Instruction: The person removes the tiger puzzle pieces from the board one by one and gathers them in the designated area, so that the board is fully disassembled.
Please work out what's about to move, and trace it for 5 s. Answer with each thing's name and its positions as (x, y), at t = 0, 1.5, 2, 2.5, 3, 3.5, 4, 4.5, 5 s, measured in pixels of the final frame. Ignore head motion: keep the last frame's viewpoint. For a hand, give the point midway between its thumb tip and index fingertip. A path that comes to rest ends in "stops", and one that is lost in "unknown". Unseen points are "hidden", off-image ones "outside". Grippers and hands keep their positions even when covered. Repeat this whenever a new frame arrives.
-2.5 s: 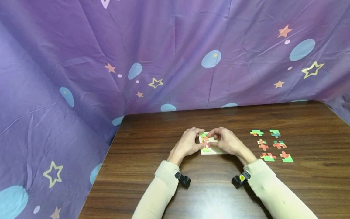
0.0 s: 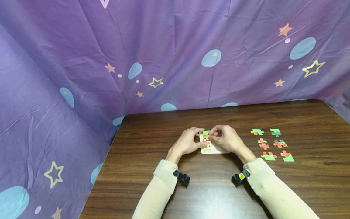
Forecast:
green and orange corner puzzle piece: (207, 134) (248, 120) (242, 129) (243, 132) stops
right hand: (214, 136) (254, 122) (249, 130) (249, 133) (249, 132) (248, 129) (235, 123) (215, 133) (215, 139)

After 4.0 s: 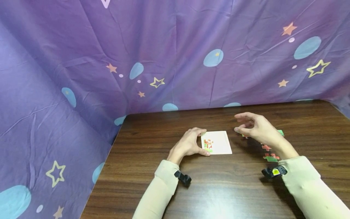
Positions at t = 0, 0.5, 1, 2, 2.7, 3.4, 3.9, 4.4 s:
orange and white edge puzzle piece: (208, 143) (208, 143) (208, 143) (209, 142) (209, 142) (209, 141) (224, 128) (248, 124)
right hand: (237, 123) (217, 134) (216, 139) (215, 142) (215, 141) (215, 141) (229, 129) (252, 124)

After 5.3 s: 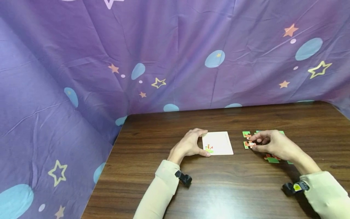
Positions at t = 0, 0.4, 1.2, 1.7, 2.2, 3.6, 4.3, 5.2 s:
right hand: (253, 143) (253, 144) (253, 144) (254, 140) (241, 133) (219, 149) (218, 149) (216, 149)

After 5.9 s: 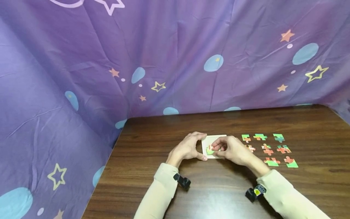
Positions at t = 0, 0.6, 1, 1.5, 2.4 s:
green, white and orange corner puzzle piece: (210, 150) (241, 135) (251, 152) (252, 160) (252, 161)
right hand: (218, 149) (246, 134) (256, 151) (256, 159) (257, 160)

